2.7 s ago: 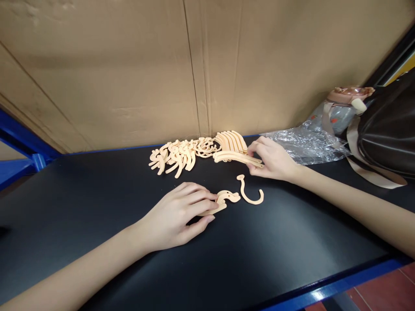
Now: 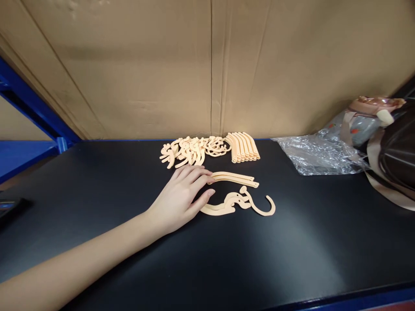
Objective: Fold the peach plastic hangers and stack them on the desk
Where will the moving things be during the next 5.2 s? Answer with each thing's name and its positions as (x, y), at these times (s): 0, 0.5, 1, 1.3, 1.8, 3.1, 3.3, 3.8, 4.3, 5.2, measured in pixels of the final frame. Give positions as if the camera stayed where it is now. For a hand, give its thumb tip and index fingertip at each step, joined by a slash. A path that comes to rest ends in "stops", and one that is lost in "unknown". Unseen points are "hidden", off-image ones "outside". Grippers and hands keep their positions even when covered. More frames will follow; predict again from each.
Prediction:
peach plastic hanger hook: (257, 210) (255, 208) (288, 212) (275, 209) (254, 183) (221, 168) (226, 168) (231, 171) (239, 170) (233, 169)
long curved peach hanger arm: (233, 180) (232, 179) (237, 181) (240, 165) (189, 196) (187, 188) (186, 187) (189, 188) (191, 185) (191, 180)
left hand: (212, 191)/(215, 185) (213, 181)/(208, 181) (216, 181)/(211, 184) (217, 168)/(209, 172) (198, 158)/(202, 166) (212, 194)/(208, 195) (211, 193)/(209, 195) (213, 196)/(212, 197) (207, 195)/(207, 196) (211, 192)/(207, 198)

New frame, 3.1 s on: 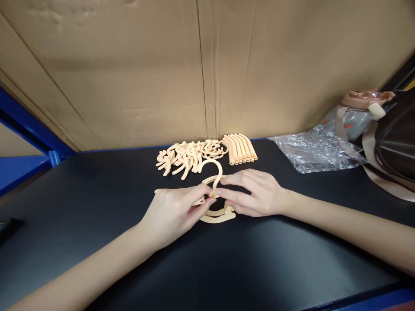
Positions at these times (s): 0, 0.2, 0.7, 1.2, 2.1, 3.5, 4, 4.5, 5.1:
peach plastic hanger hook: (219, 173) (224, 173) (230, 175) (238, 173) (231, 173) (230, 175) (234, 172) stops
long curved peach hanger arm: (185, 195) (184, 195) (187, 195) (189, 192) (188, 187) (192, 188) (190, 189) (190, 190) (189, 195)
left hand: (211, 199)/(208, 201) (210, 199)/(208, 201) (212, 202)/(211, 203) (206, 201)/(206, 202) (209, 198)/(206, 205) (212, 201)/(217, 201) (209, 199)/(213, 199) (206, 198)/(216, 193) (213, 202)/(215, 195)
right hand: (228, 200)/(216, 189) (226, 204)/(216, 182) (226, 192)/(225, 186) (227, 192)/(225, 191) (225, 187)/(229, 193) (227, 190)/(227, 196) (226, 186)/(228, 193) (225, 190)/(228, 196) (225, 189)/(225, 195)

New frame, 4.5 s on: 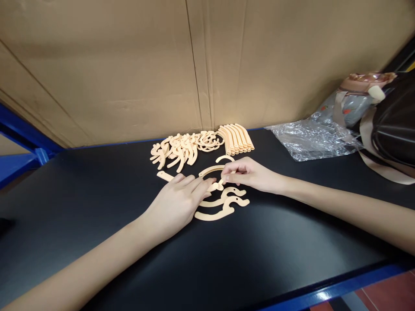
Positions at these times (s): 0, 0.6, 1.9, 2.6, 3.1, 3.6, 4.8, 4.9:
peach plastic hanger hook: (230, 162) (229, 162) (192, 158) (201, 163) (203, 162) (204, 161) stops
long curved peach hanger arm: (185, 183) (183, 188) (169, 199) (169, 202) (172, 203) (175, 205) (184, 197) (184, 197)
long curved peach hanger arm: (219, 168) (219, 168) (217, 176) (217, 180) (216, 184) (219, 185) (224, 186) (225, 186)
left hand: (201, 190)/(211, 185) (208, 194)/(210, 187) (193, 170)/(200, 169) (198, 178)/(205, 178) (201, 179)/(205, 181) (203, 182)/(205, 186) (206, 184)/(206, 197) (206, 185)/(206, 196)
right hand: (220, 181)/(223, 187) (220, 181)/(221, 186) (220, 176)/(227, 180) (218, 184)/(223, 182) (218, 186)/(229, 184) (217, 188)/(231, 185) (217, 188)/(235, 191) (217, 189)/(235, 191)

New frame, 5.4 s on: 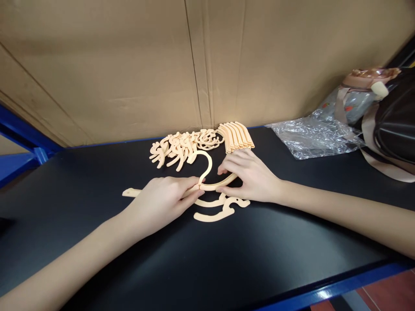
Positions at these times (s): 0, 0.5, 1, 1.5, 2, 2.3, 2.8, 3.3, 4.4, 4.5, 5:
peach plastic hanger hook: (209, 160) (212, 161) (218, 154) (218, 159) (223, 173) (226, 176) (227, 175) (226, 176) hidden hidden hidden
long curved peach hanger arm: (162, 192) (161, 188) (198, 193) (212, 181) (218, 182) (222, 186) (223, 186) (221, 186) (216, 186) stops
long curved peach hanger arm: (224, 182) (222, 170) (224, 155) (219, 149) (221, 166) (223, 169) stops
S-shaped peach hanger clip: (224, 213) (224, 213) (224, 213) (224, 213) (224, 213) (224, 213) (226, 213) (229, 211) (226, 224) stops
S-shaped peach hanger clip: (220, 201) (220, 201) (220, 201) (220, 201) (220, 201) (220, 201) (220, 201) (220, 201) (199, 194) (199, 197) (212, 197)
left hand: (200, 190)/(186, 199) (199, 193)/(192, 195) (206, 195)/(203, 187) (199, 182)/(204, 175) (200, 185)/(206, 181) (204, 189)/(212, 185) (222, 224)/(221, 211) (216, 209)/(210, 212) (217, 203)/(183, 200) (219, 206)/(187, 202) (214, 200)/(202, 205)
right hand: (217, 189)/(223, 177) (218, 183)/(220, 171) (220, 173)/(223, 170) (238, 166)/(227, 163) (237, 169)/(225, 166) (233, 168)/(224, 167) (226, 172)/(222, 174) (223, 174)/(220, 175) (220, 199)/(222, 191) stops

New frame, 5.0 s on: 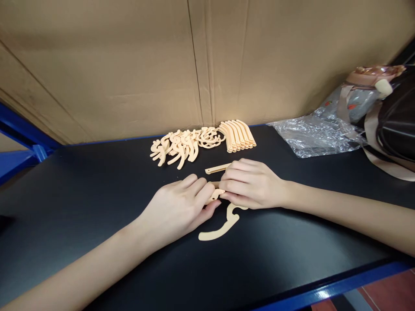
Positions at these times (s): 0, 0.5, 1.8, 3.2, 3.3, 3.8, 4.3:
long curved peach hanger arm: (222, 168) (221, 168) (219, 170) (219, 171) (219, 172) (219, 174) (218, 175)
S-shaped peach hanger clip: (214, 195) (212, 194) (206, 186) (205, 188) (205, 188) (204, 192) (201, 196)
left hand: (216, 198)/(204, 203) (216, 198)/(204, 201) (215, 193)/(198, 198) (216, 192)/(194, 197) (216, 193)/(195, 196) (214, 194)/(194, 198) (215, 196)/(193, 203)
right hand: (222, 195)/(223, 191) (221, 193)/(224, 191) (224, 199)/(224, 190) (225, 199)/(227, 192) (226, 199)/(226, 192) (227, 201)/(226, 194) (227, 203)/(226, 195)

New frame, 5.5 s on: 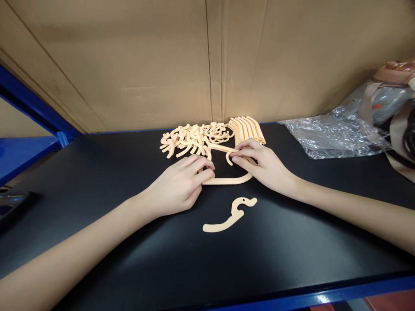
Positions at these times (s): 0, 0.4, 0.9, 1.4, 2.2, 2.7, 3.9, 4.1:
peach plastic hanger hook: (228, 156) (230, 148) (228, 139) (224, 145) (219, 166) (210, 179) (198, 183) (198, 183)
long curved peach hanger arm: (227, 181) (228, 181) (214, 175) (220, 176) (214, 187) (198, 180) (201, 168) (200, 168)
long curved peach hanger arm: (228, 150) (236, 141) (240, 139) (236, 142) (228, 169) (212, 193) (194, 202) (194, 203)
S-shaped peach hanger clip: (233, 217) (233, 217) (233, 217) (233, 217) (233, 217) (233, 217) (241, 220) (244, 215)
S-shaped peach hanger clip: (209, 158) (214, 156) (208, 151) (208, 151) (211, 155) (212, 161) (206, 168) (204, 170)
left hand: (199, 180)/(211, 182) (205, 177)/(214, 176) (213, 181)/(211, 170) (211, 178)/(214, 177) (209, 175)/(212, 174) (207, 176)/(216, 172) (192, 167)/(207, 173) (191, 164)/(203, 166)
right hand: (233, 159)/(230, 163) (238, 153)/(231, 147) (237, 157)/(230, 143) (234, 161)/(227, 149) (228, 179)/(221, 175) (228, 187)/(223, 180) (239, 191)/(238, 200) (239, 180)/(234, 190)

